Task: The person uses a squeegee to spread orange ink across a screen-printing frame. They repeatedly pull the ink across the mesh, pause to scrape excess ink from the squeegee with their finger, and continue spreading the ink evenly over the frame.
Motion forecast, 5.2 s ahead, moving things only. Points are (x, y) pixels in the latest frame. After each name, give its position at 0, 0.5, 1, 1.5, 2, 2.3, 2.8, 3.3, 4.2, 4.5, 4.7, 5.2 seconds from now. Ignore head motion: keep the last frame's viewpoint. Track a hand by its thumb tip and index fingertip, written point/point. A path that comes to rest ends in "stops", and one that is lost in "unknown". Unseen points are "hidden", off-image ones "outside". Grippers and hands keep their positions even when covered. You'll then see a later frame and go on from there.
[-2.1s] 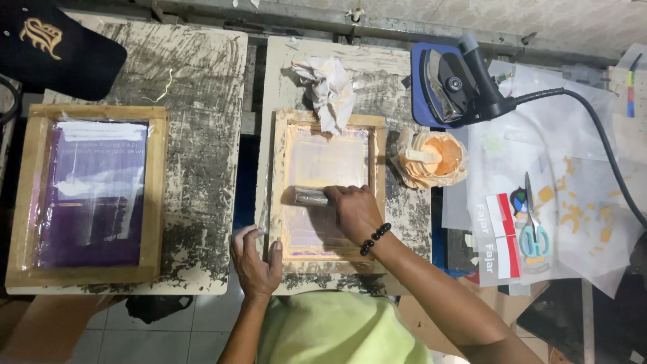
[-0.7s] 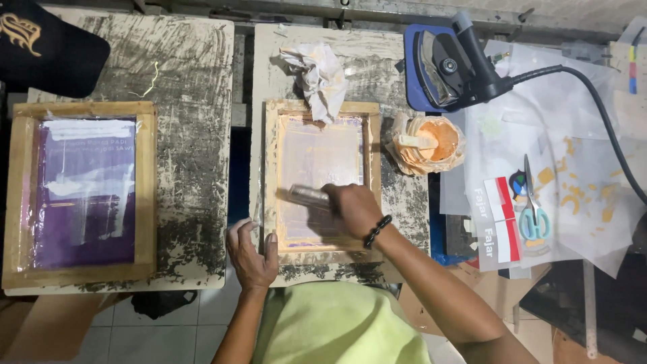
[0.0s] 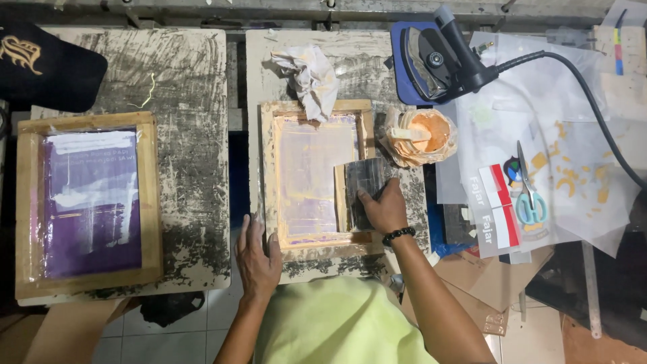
metal-handled squeegee: (362, 193) (362, 198) (373, 175) (367, 183) (359, 202) (354, 197) (321, 157) (318, 147) (321, 150) (320, 172) (323, 171) (321, 153)
left hand: (271, 236)/(258, 217) (278, 237)/(261, 219) (270, 215)/(248, 206) (266, 221)/(251, 210) (265, 237)/(252, 228) (265, 237)/(256, 230) stops
right hand: (358, 192)/(381, 189) (371, 209)/(380, 219) (376, 185)/(388, 204) (366, 201)/(377, 215) (362, 211)/(383, 197) (360, 197)/(374, 193) (326, 166)/(312, 148) (317, 153)/(309, 141) (323, 153)/(311, 146) (315, 185)/(313, 171) (328, 175)/(318, 168) (321, 156)/(317, 156)

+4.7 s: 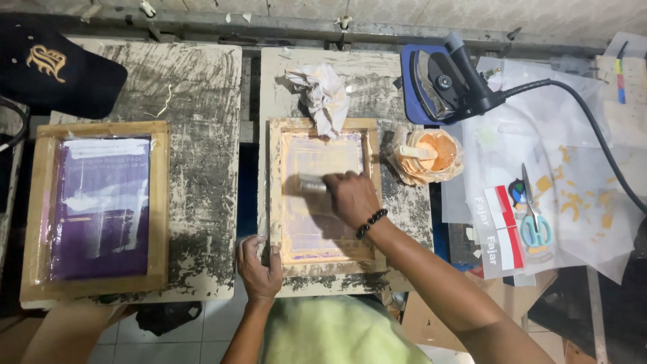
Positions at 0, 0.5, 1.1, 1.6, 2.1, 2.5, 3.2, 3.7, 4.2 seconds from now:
metal-handled squeegee: (331, 186) (329, 168) (326, 181) (327, 164) (327, 206) (327, 180) (325, 200) (325, 178) (325, 153)
right hand: (335, 190)/(325, 182) (329, 171)/(324, 171) (323, 188)/(318, 178) (331, 168)/(320, 165) (328, 212)/(318, 201) (324, 187)/(316, 178) (327, 207)/(322, 207) (320, 181)/(315, 175) (328, 158)/(324, 156)

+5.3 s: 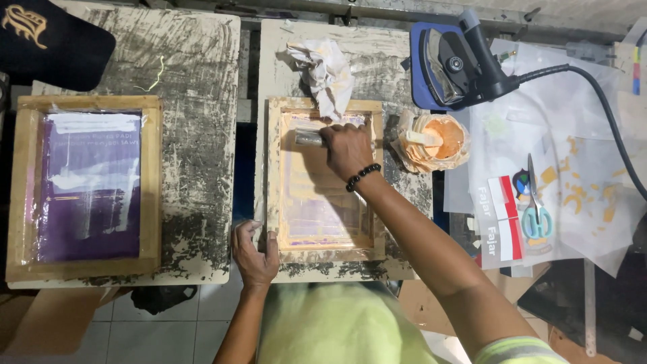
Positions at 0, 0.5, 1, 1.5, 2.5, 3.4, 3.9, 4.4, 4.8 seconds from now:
metal-handled squeegee: (328, 139) (324, 209) (366, 182) (364, 192) (379, 164) (366, 188) (358, 172) (330, 157) (328, 136)
left hand: (270, 231)/(259, 223) (269, 232)/(259, 224) (263, 229)/(241, 215) (273, 230)/(258, 212) (275, 199)/(256, 192) (273, 221)/(260, 216) (278, 230)/(264, 221) stops
right hand: (332, 145)/(327, 144) (323, 212)/(318, 209) (365, 179)/(381, 172) (362, 192)/(389, 186) (387, 178)/(392, 188) (372, 202)/(392, 189) (363, 172)/(374, 171) (330, 167)/(323, 158) (334, 145)/(330, 140)

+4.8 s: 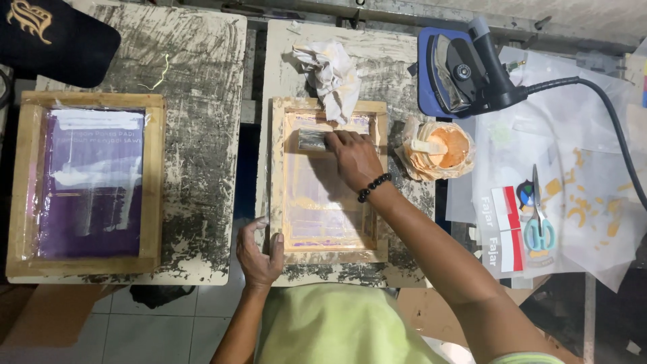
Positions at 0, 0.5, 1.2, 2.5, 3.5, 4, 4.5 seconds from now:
metal-handled squeegee: (332, 142) (330, 185) (330, 138) (331, 160) (332, 139) (331, 180) (333, 175)
right hand: (337, 152)/(333, 146) (334, 190)/(330, 190) (335, 146)/(330, 142) (339, 174)/(329, 164) (338, 148)/(330, 142) (338, 190)/(333, 187) (341, 182)/(336, 182)

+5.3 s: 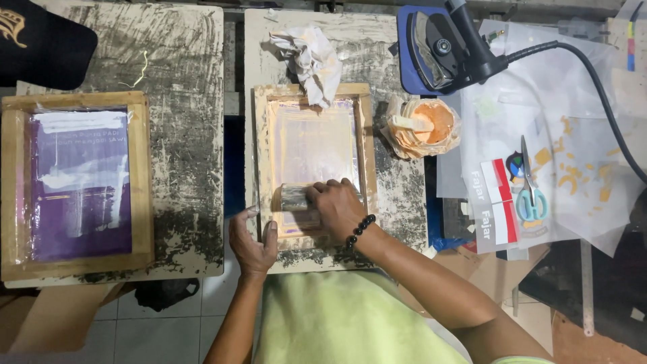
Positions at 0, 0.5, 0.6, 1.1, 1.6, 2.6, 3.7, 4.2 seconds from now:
metal-handled squeegee: (314, 197) (323, 178) (320, 189) (317, 162) (313, 111) (357, 183) (369, 162) (359, 176)
left hand: (272, 223)/(256, 213) (272, 224)/(254, 213) (271, 224)/(254, 214) (273, 224)/(256, 214) (274, 224)/(257, 214) (269, 225)/(252, 214) (252, 207)/(233, 199) (267, 225)/(249, 217)
right hand: (318, 207)/(310, 200) (323, 183)/(316, 168) (316, 193)/(308, 180) (314, 167)/(307, 149) (318, 116)/(310, 104) (357, 181)/(377, 174) (374, 173)/(377, 186) (369, 190)/(373, 195)

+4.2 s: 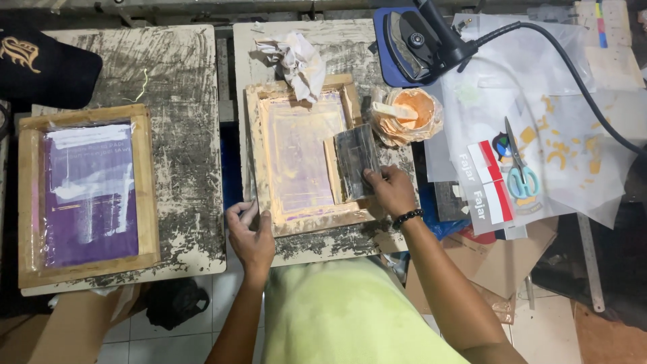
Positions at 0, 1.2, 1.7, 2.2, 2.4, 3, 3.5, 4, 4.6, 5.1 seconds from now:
metal-handled squeegee: (353, 164) (315, 129) (310, 130) (310, 122) (311, 145) (312, 151) (309, 130) (313, 130) (310, 123) (310, 140)
right hand: (363, 175)/(368, 182) (330, 145)/(321, 128) (316, 134)/(309, 129) (313, 128)/(306, 122) (314, 147)/(308, 147) (310, 159)/(306, 154) (313, 139)/(307, 136) (318, 142)/(307, 128) (313, 130)/(308, 126) (314, 144)/(304, 139)

